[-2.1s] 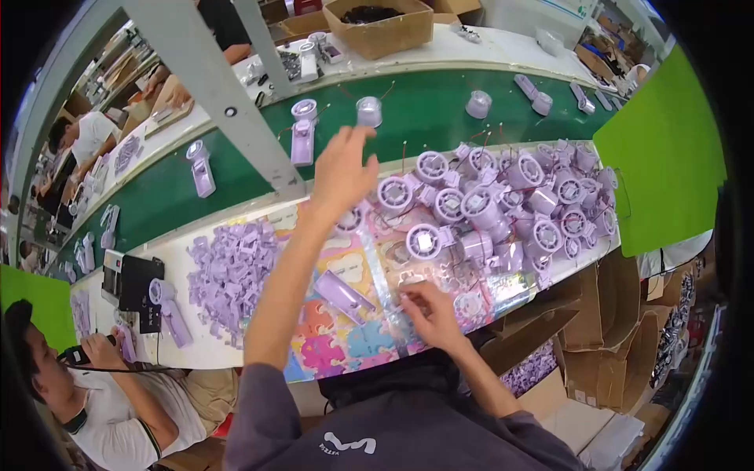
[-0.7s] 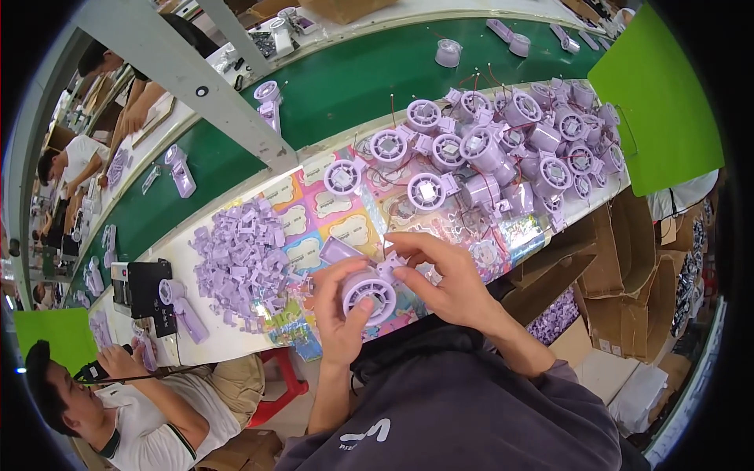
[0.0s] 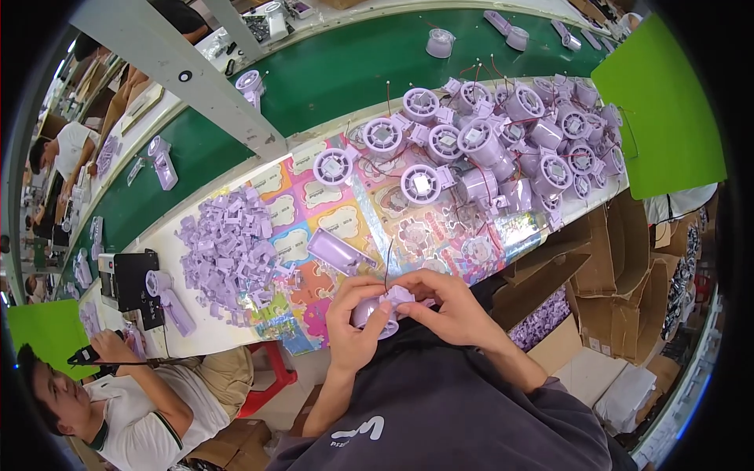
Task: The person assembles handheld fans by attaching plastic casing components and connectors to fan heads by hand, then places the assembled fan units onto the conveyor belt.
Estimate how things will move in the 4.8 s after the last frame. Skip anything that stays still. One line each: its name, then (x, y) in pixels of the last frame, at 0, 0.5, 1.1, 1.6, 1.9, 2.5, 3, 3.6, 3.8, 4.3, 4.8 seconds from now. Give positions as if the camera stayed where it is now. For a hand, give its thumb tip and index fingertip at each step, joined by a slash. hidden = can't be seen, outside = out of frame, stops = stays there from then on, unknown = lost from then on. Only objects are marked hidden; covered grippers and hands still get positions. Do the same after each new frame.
purple round fan head: (375, 316) (365, 314) (418, 268) (415, 254) (419, 259) (351, 73) (280, 74) (265, 81) stops
purple fan handle casing: (339, 253) (339, 253) (355, 262) (358, 264) (359, 266) (333, 137) (291, 115) stops
small purple connector: (399, 297) (371, 289) (396, 270) (383, 258) (387, 259) (341, 105) (284, 93) stops
purple round fan head: (332, 166) (332, 166) (332, 166) (332, 166) (332, 166) (332, 166) (332, 166) (340, 223) (339, 262) (347, 308) (322, 261)
left hand: (387, 302)/(383, 289) (355, 301)/(351, 295) (340, 272)/(358, 236) (368, 281)/(374, 238) (386, 279)/(380, 247) (342, 120)/(336, 111) (287, 94)/(251, 98) (349, 241)/(346, 206) (355, 272)/(353, 242) (363, 304)/(365, 287) (344, 250)/(306, 228)
right hand: (401, 308)/(393, 286) (384, 301)/(389, 274) (413, 286)/(415, 239) (428, 271)/(400, 231) (436, 267)/(401, 235) (412, 249)/(415, 210) (398, 257)/(402, 253) (402, 259)/(407, 254) (396, 252)/(398, 249) (284, 261)/(274, 249) (333, 223)/(343, 214)

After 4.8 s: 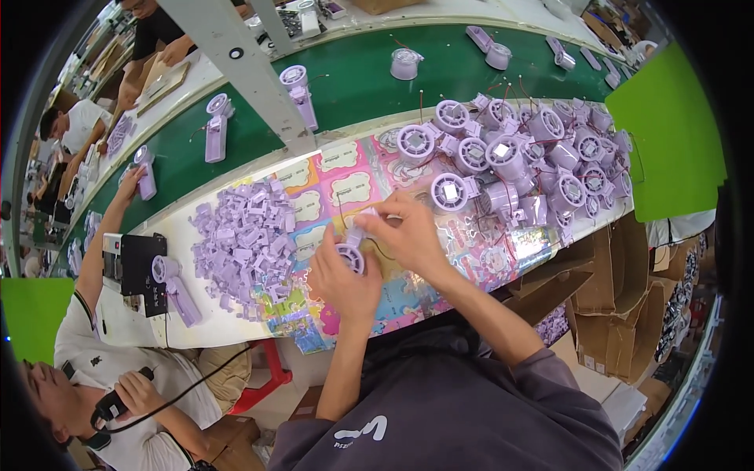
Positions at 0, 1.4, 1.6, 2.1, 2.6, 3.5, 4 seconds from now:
purple round fan head: (348, 259) (377, 273) (378, 275) (386, 277) (452, 158) (438, 169) (438, 169)
small purple connector: (359, 223) (387, 244) (384, 242) (395, 243) (412, 208) (442, 145) (442, 145)
left hand: (366, 250)/(330, 225) (367, 240)/(364, 235) (372, 250)/(376, 245) (379, 250)/(383, 248) (460, 128)/(451, 117) (365, 269)/(365, 262) (373, 275)/(373, 272)
right hand: (360, 222)/(368, 215) (382, 251)/(385, 239) (384, 250)/(385, 238) (393, 252)/(389, 241) (429, 255)/(449, 221) (393, 267)/(391, 257) (342, 250)/(336, 239)

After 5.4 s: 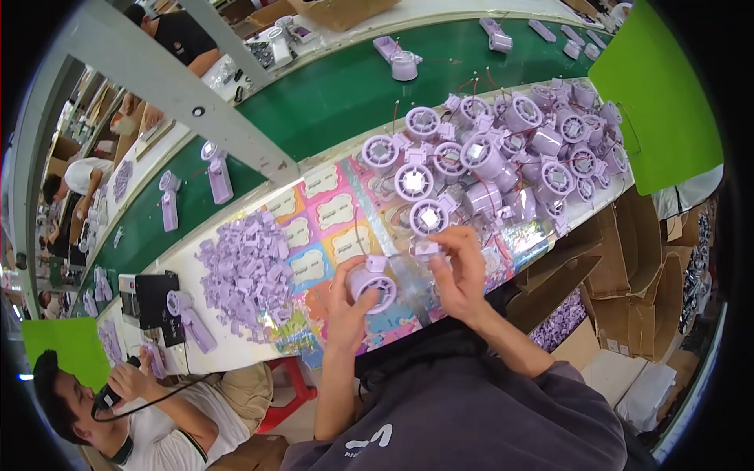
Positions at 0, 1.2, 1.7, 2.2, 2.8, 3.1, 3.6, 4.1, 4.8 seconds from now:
purple round fan head: (372, 288) (381, 306) (374, 319) (362, 295) (425, 167) (425, 140) stops
small purple connector: (426, 247) (402, 279) (395, 301) (365, 268) (423, 172) (447, 130) stops
small purple connector: hidden hidden hidden hidden hidden hidden hidden (285, 236) (393, 265)
left hand: (378, 289)/(362, 258) (391, 286)/(391, 275) (385, 308)/(383, 299) (355, 279)/(351, 270) (372, 255)/(370, 246) (378, 250)/(378, 247) (387, 256)/(378, 246) (383, 256)/(375, 246) (339, 105)/(323, 71)
right hand: (432, 258)/(433, 237) (400, 293)/(400, 274) (396, 312)/(394, 293) (389, 319)/(393, 278) (413, 190)/(437, 150) (426, 172)/(445, 136) (313, 251)/(305, 233) (290, 247)/(285, 224) (396, 280)/(391, 253)

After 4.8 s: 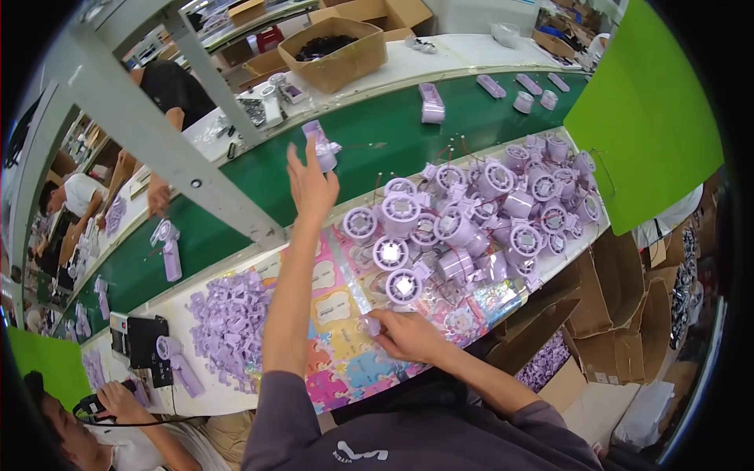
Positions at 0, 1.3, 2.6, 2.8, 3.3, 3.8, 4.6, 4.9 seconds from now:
purple round fan head: (324, 157) (368, 351) (408, 344) (409, 345) (409, 331) (405, 333) (419, 327) (413, 325)
small purple connector: (372, 325) (375, 323) (409, 352) (410, 353) (405, 339) (397, 336) (396, 331) (382, 330)
purple fan handle casing: (313, 133) (313, 133) (313, 133) (283, 146) (321, 205) (353, 311) (366, 328) (363, 333)
left hand: (324, 170)/(311, 136) (365, 353)/(358, 319) (303, 174)/(278, 160) (297, 165)/(270, 153) (326, 224)/(294, 199) (369, 343)/(328, 314) (362, 343)/(358, 314) (372, 355)/(374, 315)
right hand: (375, 338)/(370, 314) (381, 333)/(373, 314) (398, 352)/(406, 319) (399, 353)/(405, 319) (399, 345)/(406, 312) (400, 345)/(405, 311) (407, 344)/(416, 308) (413, 343)/(403, 308)

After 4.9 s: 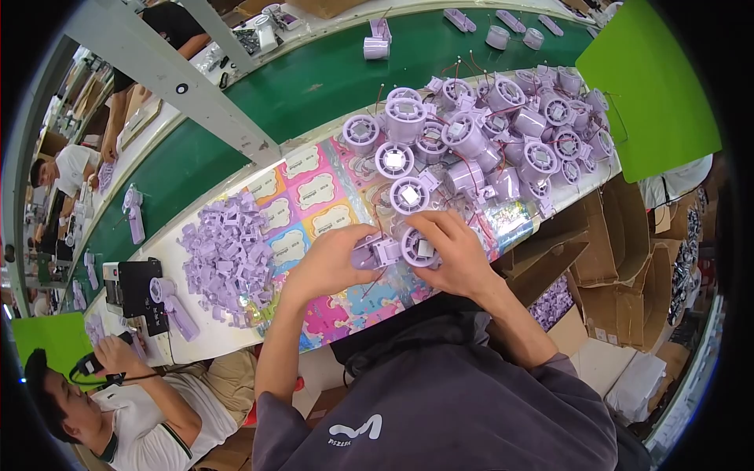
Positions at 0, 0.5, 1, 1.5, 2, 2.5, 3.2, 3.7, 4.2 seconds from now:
purple round fan head: (419, 245) (416, 246) (328, 106) (280, 77) (257, 87) stops
small purple connector: (386, 251) (385, 252) (322, 139) (285, 96) (277, 100) stops
purple fan handle casing: (365, 253) (361, 257) (318, 173) (295, 114) (281, 118) stops
purple round fan head: (376, 48) (376, 48) (376, 48) (376, 48) (359, 39) (316, 124) (308, 273) stops
left hand: (375, 276)/(378, 233) (383, 269)/(385, 244) (327, 147)/(328, 145) (280, 93)/(261, 96) (367, 58)/(342, 53) (337, 149)/(320, 119) (334, 274)/(310, 247) (336, 270)/(309, 243) (331, 270)/(299, 249)
right hand: (420, 264)/(410, 220) (423, 267)/(397, 222) (420, 241)/(422, 210) (415, 246)/(420, 242) (418, 246)/(420, 242) (422, 246)/(423, 242) (270, 209)/(269, 201) (288, 215)/(270, 204) (311, 232)/(309, 226)

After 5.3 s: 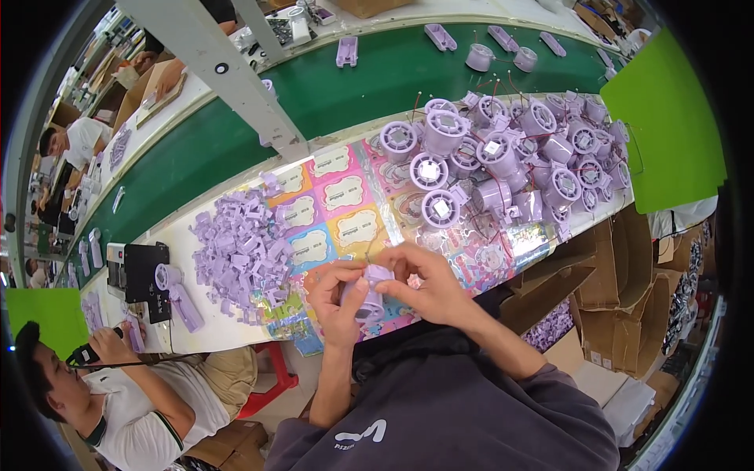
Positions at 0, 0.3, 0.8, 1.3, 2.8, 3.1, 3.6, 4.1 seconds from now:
purple round fan head: (366, 303) (423, 286) (429, 283) (436, 275) (441, 256) (443, 254) (447, 258) (447, 265)
small purple connector: (379, 276) (447, 262) (434, 287) (440, 274) (411, 254) (409, 255) (412, 260) (407, 265)
purple fan handle casing: (346, 51) (346, 51) (335, 53) (351, 104) (390, 258) (388, 263) (392, 279) (399, 287)
left hand: (362, 281)/(357, 276) (414, 260)/(415, 244) (342, 68)/(315, 52) (354, 130)/(326, 106) (404, 274)/(400, 241) (406, 271)/(400, 246) (404, 267)/(400, 243) (406, 275)/(407, 252)
right hand: (381, 287)/(381, 259) (397, 301)/(425, 250) (416, 293)/(432, 259) (419, 286)/(441, 251) (451, 274)/(427, 235) (457, 267)/(426, 234) (459, 268)/(424, 242) (459, 282)/(421, 263)

